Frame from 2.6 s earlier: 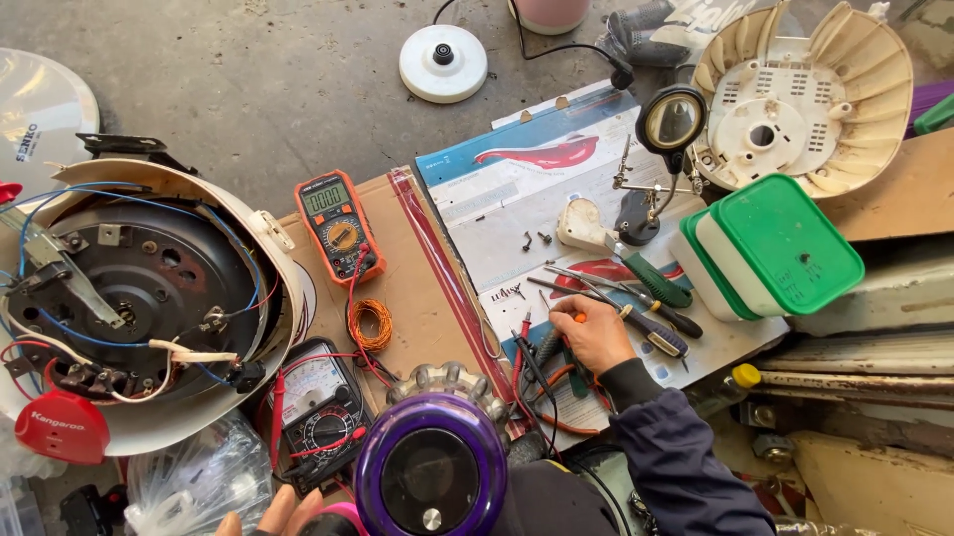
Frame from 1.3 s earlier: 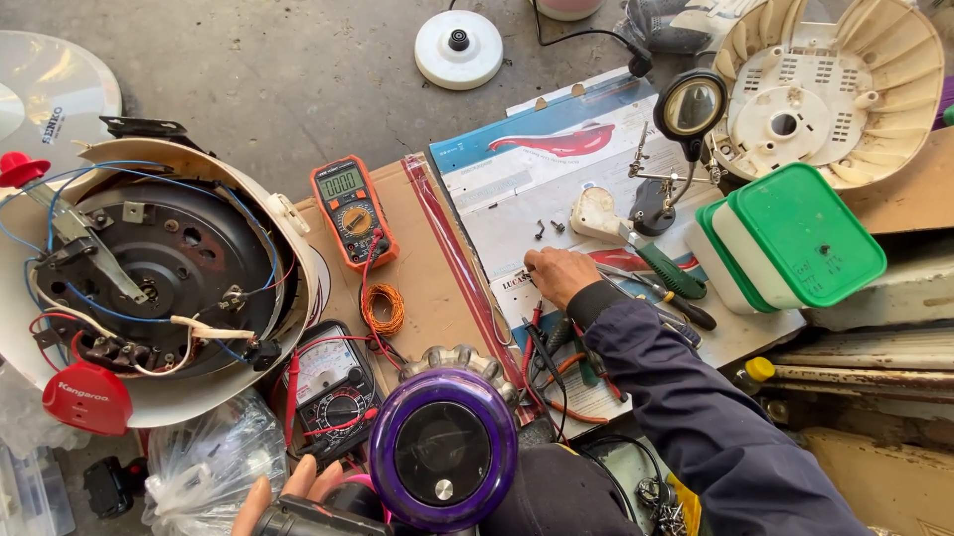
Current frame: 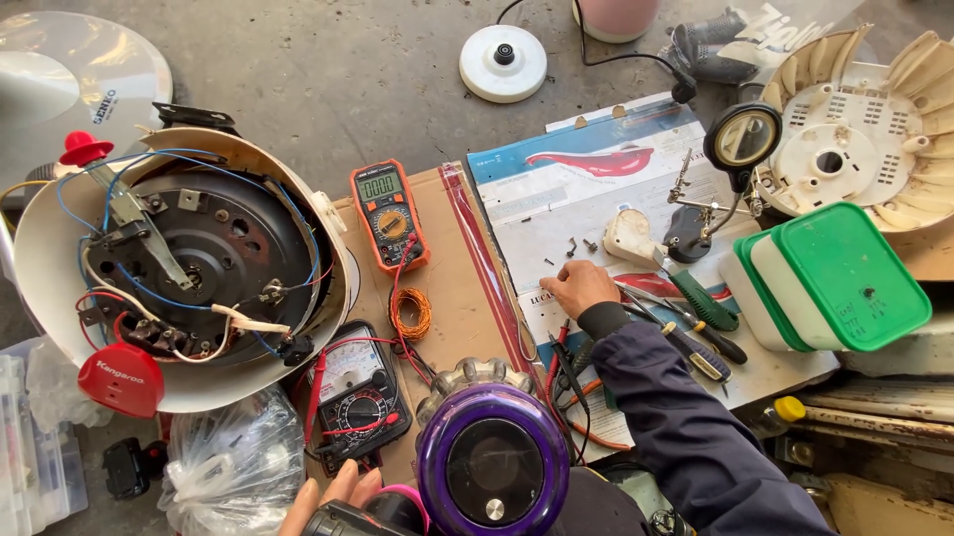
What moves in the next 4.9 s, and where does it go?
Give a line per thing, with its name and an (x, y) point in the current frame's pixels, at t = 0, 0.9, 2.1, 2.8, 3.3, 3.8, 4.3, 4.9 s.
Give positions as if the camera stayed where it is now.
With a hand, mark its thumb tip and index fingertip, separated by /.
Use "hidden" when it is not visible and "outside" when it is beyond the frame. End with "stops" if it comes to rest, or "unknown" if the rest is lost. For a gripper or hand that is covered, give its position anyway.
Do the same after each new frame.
black cylindrical tool with pink ring: (365, 518) (365, 527) (368, 513) (364, 509) (401, 425) (404, 469) outside (710, 388)
orange and black screwdriver: hidden hidden hidden (653, 312) (755, 354) (709, 334) (650, 372) (650, 372)
left hand: outside/(322, 484) outside/(318, 495) (352, 522)/(327, 474) (334, 506)/(328, 465) (358, 393)/(392, 385) unknown
right hand: (543, 282)/(563, 290) (575, 248)/(576, 247) (556, 285)/(568, 287) (629, 297)/(628, 299) (734, 348)/(763, 301) (702, 344)/(720, 329) outside (720, 395)/(739, 344)

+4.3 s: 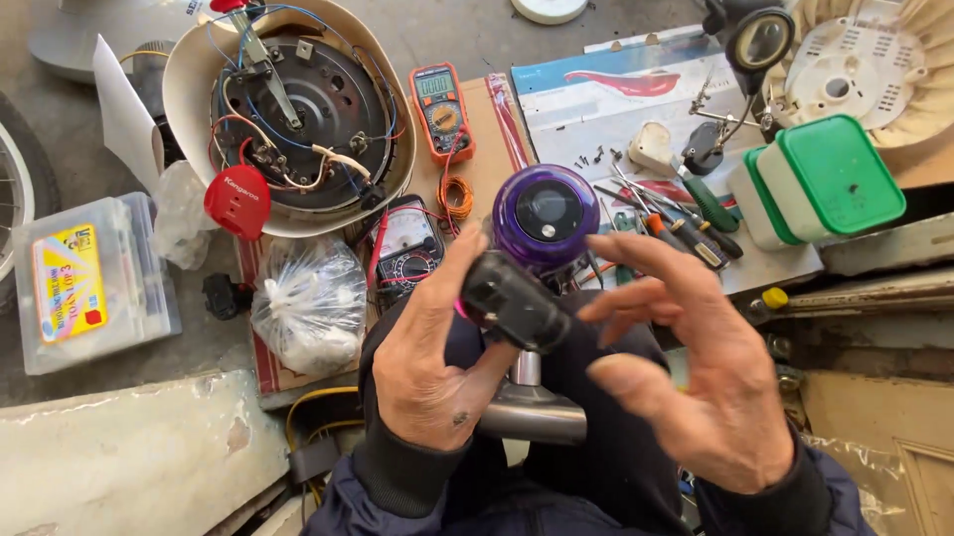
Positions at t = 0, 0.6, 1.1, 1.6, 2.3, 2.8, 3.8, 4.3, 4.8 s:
purple and silver handheld vacuum body: (544, 226) (544, 226) (550, 218) (552, 228) (573, 206) (566, 194) (602, 208) (627, 246) (569, 250)
gray vacuum battery pack: (529, 414) (533, 416) (532, 415) (539, 430) (548, 429) (542, 452) (536, 454) (497, 453) (481, 452)
black cylindrical tool with pink ring: (513, 301) (715, 230) (645, 222) (639, 299) (455, 222) (459, 207) (627, 86) (745, 192) (692, 203)
left hand: (520, 344)/(470, 239) (579, 465)/(483, 362) (573, 462)/(498, 368) (559, 467)/(512, 409) (545, 461)/(524, 408) (529, 485)/(519, 438) (499, 468)/(520, 469) unknown
right hand: (605, 368)/(621, 242) (720, 228)/(738, 199) (667, 221)/(664, 190) (636, 350)/(634, 250) (453, 240)/(428, 187) (467, 206)/(447, 139) (640, 96)/(641, 35) (759, 181)/(767, 168) (703, 196)/(708, 185)

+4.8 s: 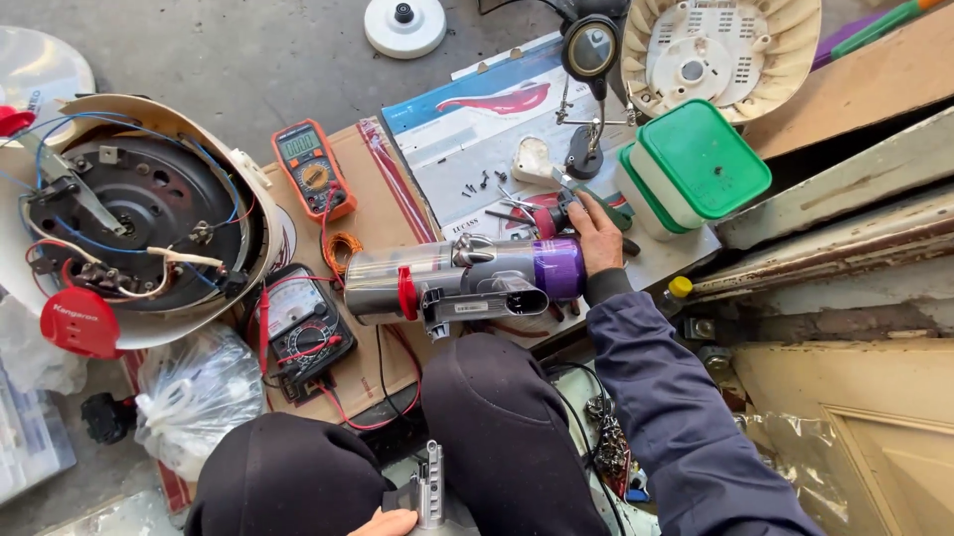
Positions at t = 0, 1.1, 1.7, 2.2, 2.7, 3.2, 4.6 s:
purple and silver handheld vacuum body: (465, 281) (422, 290) stops
gray vacuum battery pack: (429, 506) (311, 528) (350, 484) (325, 479) (330, 469) (335, 455) (361, 472)
black cylindrical tool with pink ring: (563, 214) (547, 256) stops
left hand: (409, 529)/(424, 518) outside (279, 480)/(343, 433) (256, 489)/(320, 429) (275, 484)/(325, 428) (303, 474)/(339, 431) (306, 453)/(370, 442)
right hand: (571, 206)/(578, 192) (356, 482)/(323, 488) (368, 465)/(366, 422) (372, 505)/(356, 459) (352, 516)/(346, 469) (377, 488)/(375, 449) outside/(355, 504)

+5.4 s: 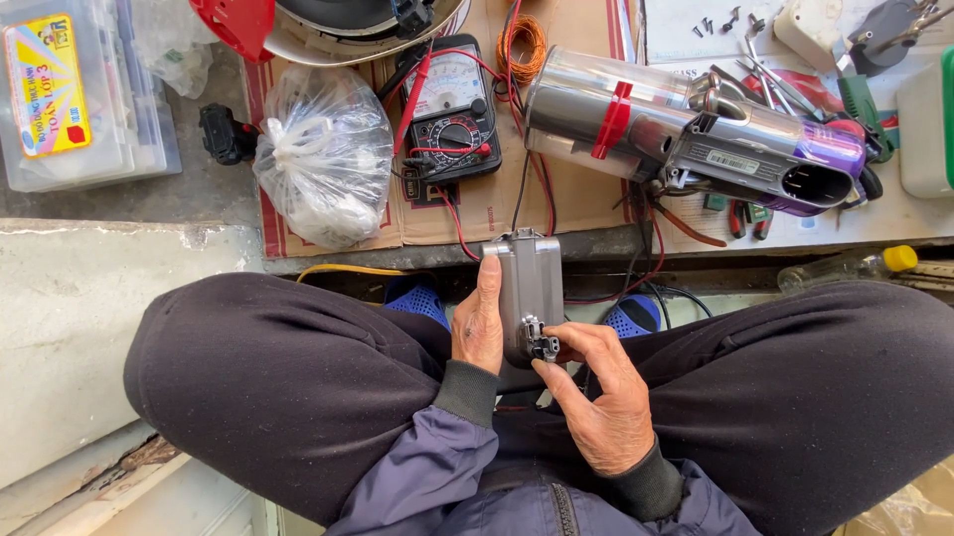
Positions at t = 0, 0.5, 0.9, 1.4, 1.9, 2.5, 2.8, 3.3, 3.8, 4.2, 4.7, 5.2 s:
gray vacuum battery pack: (526, 301) (520, 299) (518, 306) (521, 318) (515, 325) (514, 324) (516, 324) (517, 323) (513, 323) (519, 312) (525, 313) (539, 318)
left hand: (488, 267)/(517, 284) (487, 268)/(511, 295) (496, 268)/(493, 326) (505, 281)/(510, 333) (493, 293)/(504, 281) (496, 294)/(491, 280) (499, 295)/(495, 284) (501, 293)/(489, 283) (497, 294)/(491, 282) (497, 282)/(512, 277) (498, 280)/(511, 279) (491, 278)/(541, 269)
right hand: (539, 372)/(546, 331) (544, 365)/(551, 324) (562, 348)/(571, 303) (550, 343)/(562, 301) (558, 336)/(593, 287) (554, 336)/(571, 294) (556, 336)/(570, 296) (554, 335)/(574, 294) (552, 333)/(568, 299) (567, 323)/(585, 284) (582, 325)/(593, 292) (581, 348)/(602, 301)

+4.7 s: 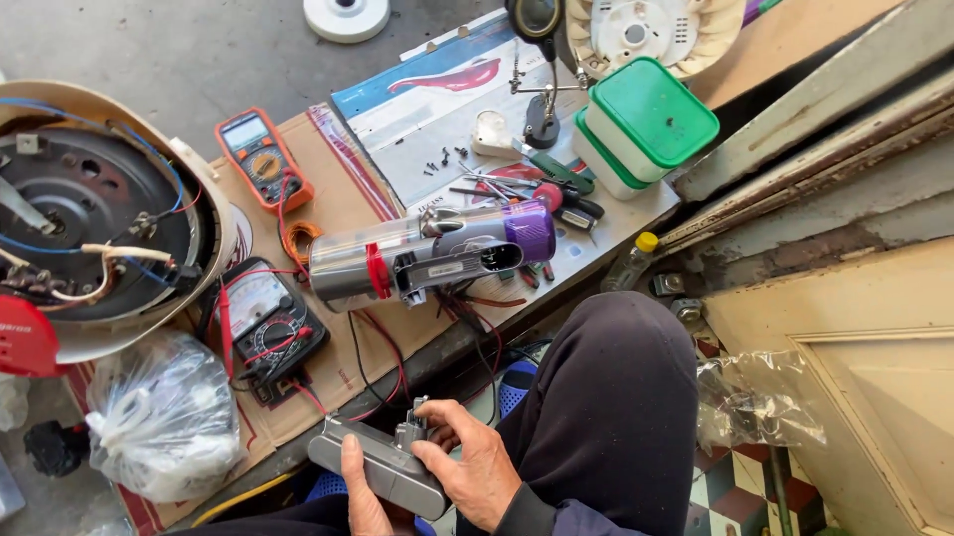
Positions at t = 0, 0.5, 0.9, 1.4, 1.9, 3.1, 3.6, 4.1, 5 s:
gray vacuum battery pack: (380, 466) (384, 468) (389, 465) (390, 453) (384, 445) (379, 437) (379, 444) (381, 442) (375, 425)
left hand: (346, 450)/(372, 434) (333, 454)/(386, 413) (336, 453)/(398, 408) (337, 455)/(389, 429) (334, 458)/(380, 439) (346, 455)/(375, 435) (327, 457)/(372, 435) (332, 453)/(372, 433) (340, 428)/(374, 428)
right hand: (420, 452)/(417, 417) (416, 480)/(413, 428) (419, 496)/(413, 454) (425, 490)/(421, 445) (423, 501)/(420, 460) (420, 489)/(416, 444) (410, 510)/(402, 460) (413, 504)/(408, 457) (392, 482)/(391, 442)

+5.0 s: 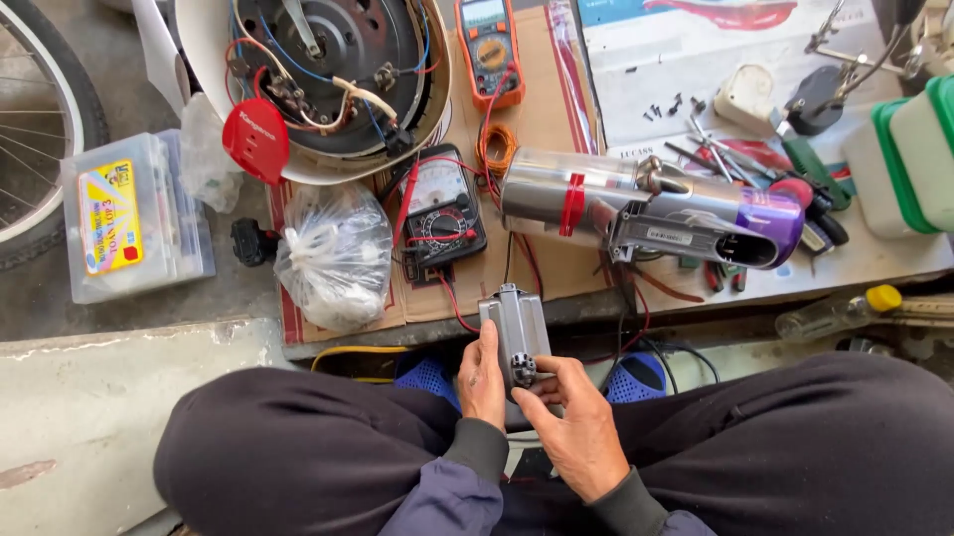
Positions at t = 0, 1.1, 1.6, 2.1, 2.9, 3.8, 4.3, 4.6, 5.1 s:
gray vacuum battery pack: (516, 342) (546, 309) (564, 305) (560, 303) (535, 304) stops
left hand: (484, 330)/(504, 343) (495, 301)/(489, 298) (503, 305)/(491, 290) (505, 301)/(493, 287) (512, 300)/(499, 288) (516, 300)/(501, 282) (517, 300)/(502, 281) (517, 300)/(502, 280) (515, 308)/(503, 289)
right hand: (520, 399)/(530, 365) (531, 366)/(539, 326) (541, 369)/(554, 325) (538, 367)/(554, 321) (779, 255)/(773, 229) (757, 239)/(755, 231) (764, 237)/(761, 232) (770, 235)/(767, 231) (777, 251)/(785, 223)

